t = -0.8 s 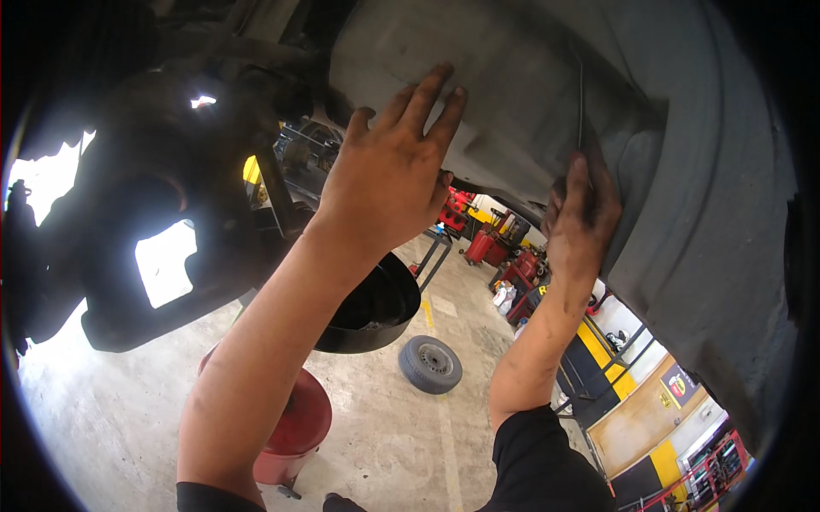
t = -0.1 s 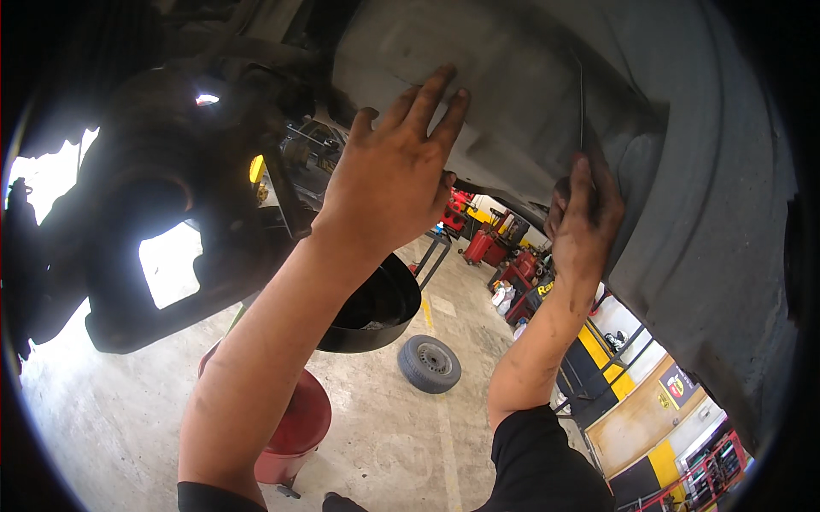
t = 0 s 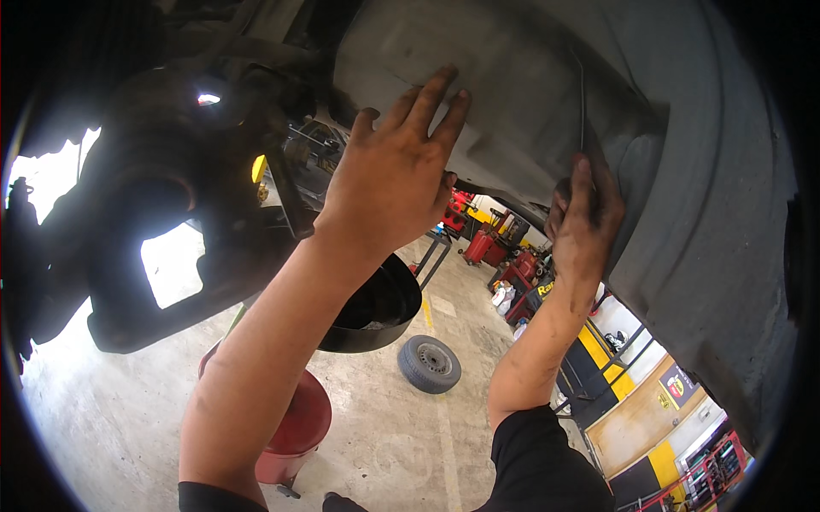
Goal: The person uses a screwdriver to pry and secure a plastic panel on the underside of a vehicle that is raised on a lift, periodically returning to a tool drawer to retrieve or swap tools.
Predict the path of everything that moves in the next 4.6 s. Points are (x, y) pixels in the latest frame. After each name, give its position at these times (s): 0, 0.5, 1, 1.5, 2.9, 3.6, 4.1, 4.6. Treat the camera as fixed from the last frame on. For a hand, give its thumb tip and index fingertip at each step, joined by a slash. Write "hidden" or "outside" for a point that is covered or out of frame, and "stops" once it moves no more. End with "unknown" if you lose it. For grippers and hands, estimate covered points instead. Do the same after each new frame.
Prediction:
long thin screwdriver with dark handle: (583, 143) (577, 144) (580, 142) (573, 136) (586, 152) (563, 161) (578, 153) (582, 142)
right hand: (582, 157)/(568, 154) (577, 159)/(561, 161) (571, 156)/(572, 138) (570, 150)/(570, 137) (571, 139)/(565, 118) (547, 144)/(552, 125) (577, 147)/(558, 134) (570, 117)/(564, 112)

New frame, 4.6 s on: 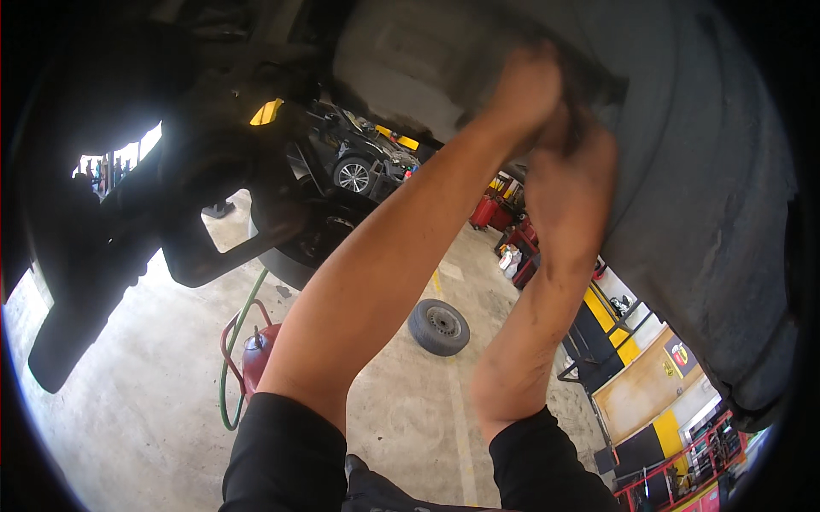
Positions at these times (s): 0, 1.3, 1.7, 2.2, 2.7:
long thin screwdriver with dark handle: (569, 120) (573, 123) (577, 122) (579, 116) (585, 123)
left hand: (540, 48)/(531, 55) (567, 56)/(558, 74) (569, 53)/(566, 78) (567, 43)/(572, 67) (571, 65)/(575, 85)
right hand: (553, 102)/(550, 94) (563, 135)/(550, 114) (565, 134)/(552, 113) (566, 111)/(558, 91) (569, 107)/(540, 95)

